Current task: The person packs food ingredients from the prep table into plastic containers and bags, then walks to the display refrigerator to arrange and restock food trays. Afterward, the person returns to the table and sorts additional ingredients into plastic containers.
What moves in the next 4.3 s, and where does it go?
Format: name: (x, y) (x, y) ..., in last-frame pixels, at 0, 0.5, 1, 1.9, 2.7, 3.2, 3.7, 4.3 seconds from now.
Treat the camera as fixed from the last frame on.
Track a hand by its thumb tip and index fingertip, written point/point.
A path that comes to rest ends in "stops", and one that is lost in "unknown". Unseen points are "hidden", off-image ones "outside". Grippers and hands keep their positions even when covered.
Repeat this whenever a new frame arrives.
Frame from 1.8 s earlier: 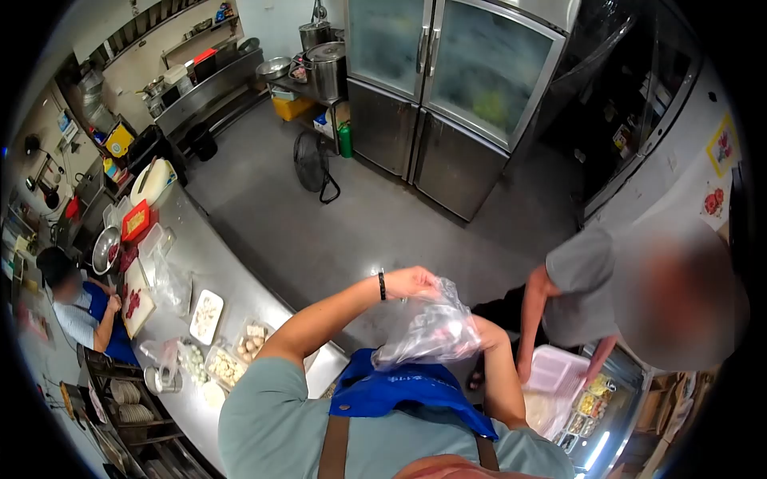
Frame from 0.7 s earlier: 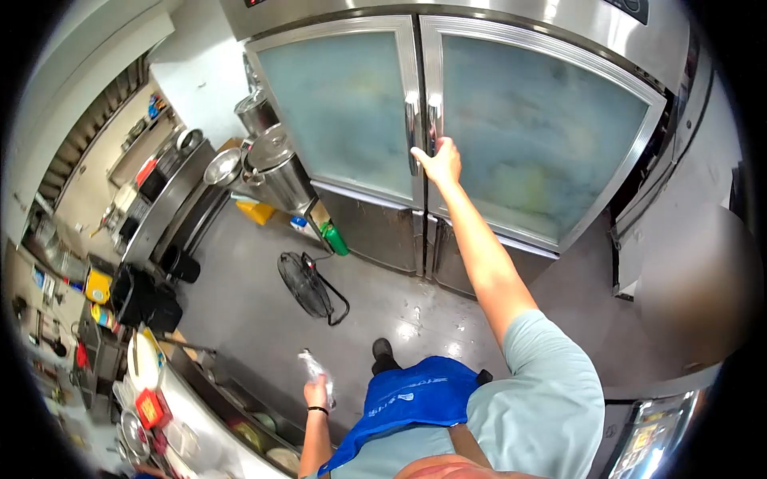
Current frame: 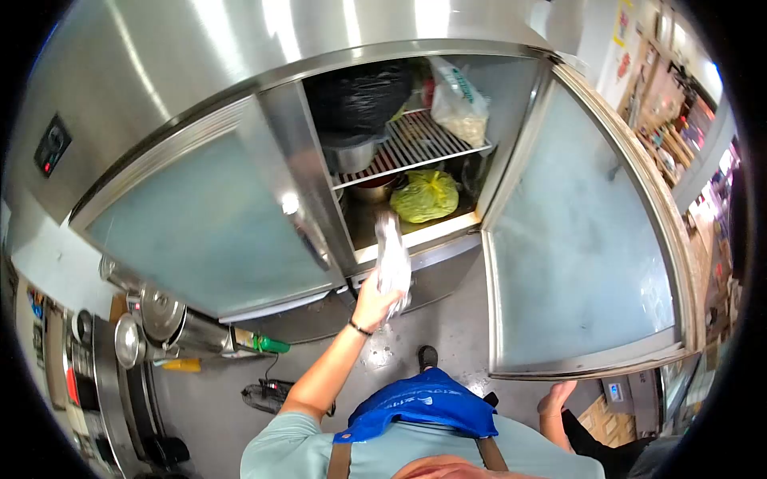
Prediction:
frosted glass refrigerator door: (581, 239) (591, 237) (580, 227) (209, 336) stops
left hand: (402, 291)/(396, 269) (419, 35)/(415, 38) (467, 150)/(465, 140) outside outside outside outside outside
right hand: (553, 384)/(568, 359) (583, 388)/(585, 367) (577, 351)/(574, 343) (248, 348)/(259, 319) (234, 460)/(230, 453) outside outside unknown

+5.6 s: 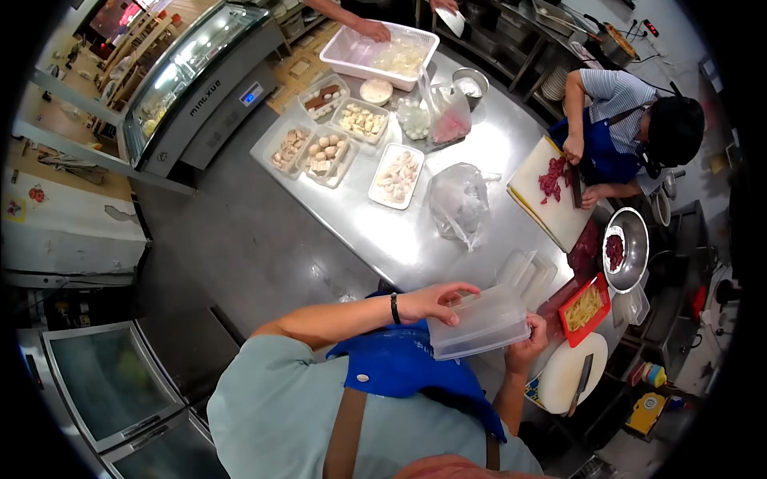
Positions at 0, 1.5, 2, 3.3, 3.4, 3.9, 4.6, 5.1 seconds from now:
clear rectangular plastic container: (477, 326) (441, 270) stops
empty clear plastic container: (479, 319) (476, 285) (484, 287) stops
large empty clear plastic bag: (401, 54) (385, 94) (491, 189) hidden hidden hidden hidden hidden
clear container of meatballs and food chunks: (326, 157) (326, 157) (326, 157) (326, 157) (326, 157) (326, 157) (377, 235) (411, 233)
handful of pale meatballs: (326, 147) (326, 147) (326, 147) (326, 147) (326, 147) (326, 147) (385, 233) (416, 239)
left hand: (456, 324)/(478, 293) (367, 131)/(353, 119) (465, 195)/(464, 194) (499, 356)/(497, 349) (475, 345)/(472, 336) (317, 185)/(314, 189) (349, 240)/(345, 240) (403, 237)/(416, 231)
right hand: (518, 320)/(524, 318) (470, 309)/(482, 302) (463, 326)/(491, 322) (552, 429)/(556, 430) (531, 424)/(534, 424) (475, 399)/(476, 398) (457, 321)/(461, 317) (464, 346)/(468, 344)

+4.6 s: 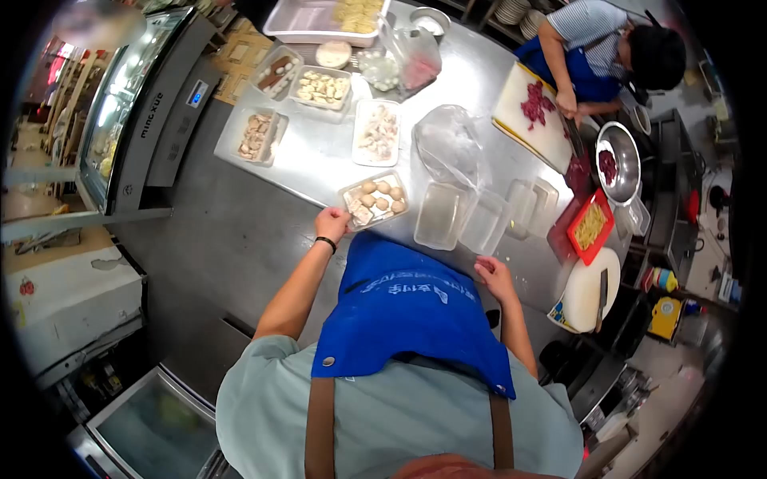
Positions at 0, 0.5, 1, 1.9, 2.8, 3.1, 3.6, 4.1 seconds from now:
clear rectangular plastic container: (440, 216) (440, 216) (440, 216) (440, 216) (440, 216) (440, 216) (456, 220) (523, 308)
clear container of meatballs and food chunks: (374, 200) (409, 190) stops
handful of pale meatballs: (381, 195) (414, 193) (411, 191) (410, 190) (462, 212) (462, 212) (463, 211) (519, 298)
left hand: (345, 213)/(342, 214) (400, 195)/(411, 185) (401, 169)/(406, 166) (411, 200)/(422, 179) (419, 185)/(416, 170) (414, 190)/(422, 177) (449, 222)/(455, 215) (502, 252)/(507, 249)
right hand: (477, 267)/(478, 261) (488, 288)/(490, 284) (482, 300)/(484, 296) (492, 296)/(493, 293) (492, 298)/(493, 295) (492, 296)/(493, 292) (450, 250)/(446, 252) (527, 334)/(523, 324)

